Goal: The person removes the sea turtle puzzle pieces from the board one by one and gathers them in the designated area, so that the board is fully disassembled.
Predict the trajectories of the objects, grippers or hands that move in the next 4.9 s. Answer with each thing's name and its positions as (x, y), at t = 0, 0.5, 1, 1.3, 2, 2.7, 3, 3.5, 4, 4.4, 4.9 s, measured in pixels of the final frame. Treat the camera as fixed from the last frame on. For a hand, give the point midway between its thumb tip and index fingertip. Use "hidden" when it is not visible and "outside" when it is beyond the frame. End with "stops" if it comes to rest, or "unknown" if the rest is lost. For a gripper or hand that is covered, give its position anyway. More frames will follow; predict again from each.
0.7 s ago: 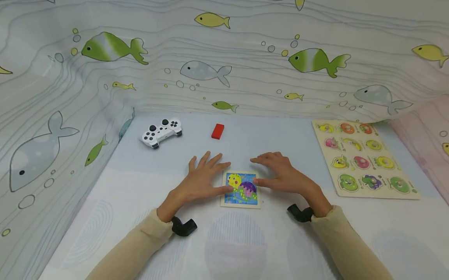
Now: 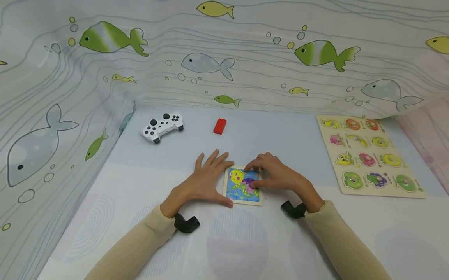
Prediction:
yellow and blue corner puzzle piece: (235, 174) (237, 172) (243, 164) stops
yellow and blue edge puzzle piece: (243, 175) (245, 174) (250, 168) (250, 168) (251, 169) hidden hidden hidden hidden hidden hidden
right hand: (244, 180) (246, 179) (250, 179) (251, 181) (249, 171) (243, 167) (243, 167) (243, 167) (243, 167) (242, 165) (240, 164)

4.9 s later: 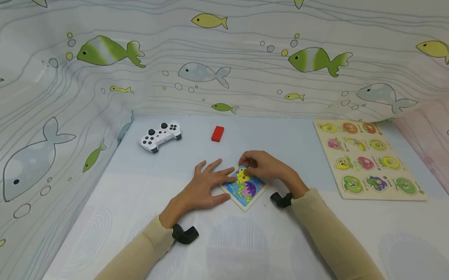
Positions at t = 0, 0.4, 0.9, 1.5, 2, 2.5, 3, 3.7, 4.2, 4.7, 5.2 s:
yellow and blue corner puzzle piece: (243, 170) (243, 171) (243, 167) (258, 149) (257, 144) (257, 144) (255, 140) stops
right hand: (238, 170) (237, 170) (240, 166) (254, 147) (252, 141) (251, 145) (250, 139) (256, 151) (253, 172) stops

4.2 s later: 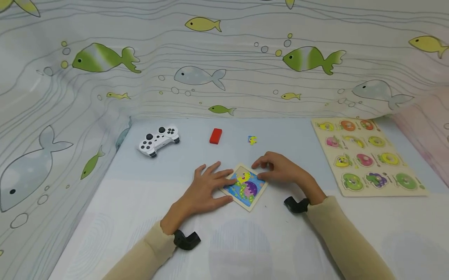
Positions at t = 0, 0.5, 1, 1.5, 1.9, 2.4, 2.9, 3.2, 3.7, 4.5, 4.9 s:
left hand: (230, 190) (232, 194) (233, 199) (233, 201) (234, 201) (235, 200) (235, 199) (235, 199) (236, 198) stops
right hand: (252, 173) (251, 174) (249, 173) (244, 179) stops

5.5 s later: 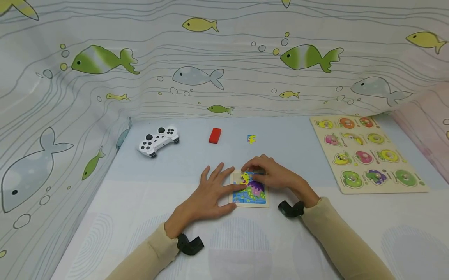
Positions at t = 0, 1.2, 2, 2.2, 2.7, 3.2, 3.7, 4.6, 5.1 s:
yellow and blue edge puzzle piece: (248, 177) (248, 172) (261, 155) (263, 151) (266, 141) stops
right hand: (243, 176) (247, 172) (259, 155) (262, 150) (265, 140) (267, 137) (266, 136) (265, 139) (263, 139)

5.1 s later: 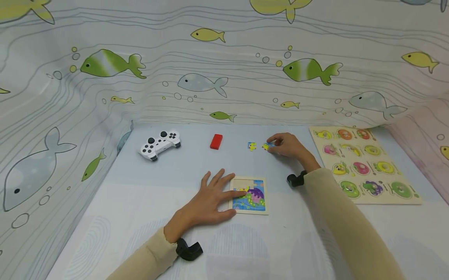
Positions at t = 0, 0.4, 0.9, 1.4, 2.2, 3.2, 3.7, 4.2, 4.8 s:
yellow and blue corner puzzle piece: (252, 145) (252, 146) (242, 145) stops
right hand: (264, 146) (252, 146) (242, 143) (265, 148) (267, 150) (254, 184) stops

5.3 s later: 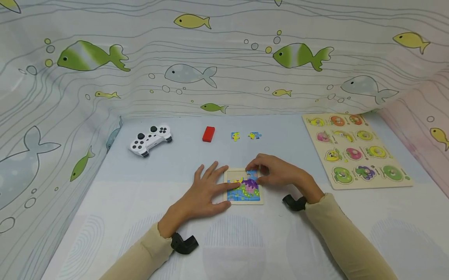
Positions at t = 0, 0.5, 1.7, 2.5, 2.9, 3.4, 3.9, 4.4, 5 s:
blue and purple corner puzzle piece: (253, 176) (252, 175) (254, 171) (269, 155) (274, 144) (273, 139) (272, 137) stops
right hand: (248, 178) (247, 177) (250, 172) (266, 156) (271, 145) (270, 139) (269, 137) (268, 135) (265, 142)

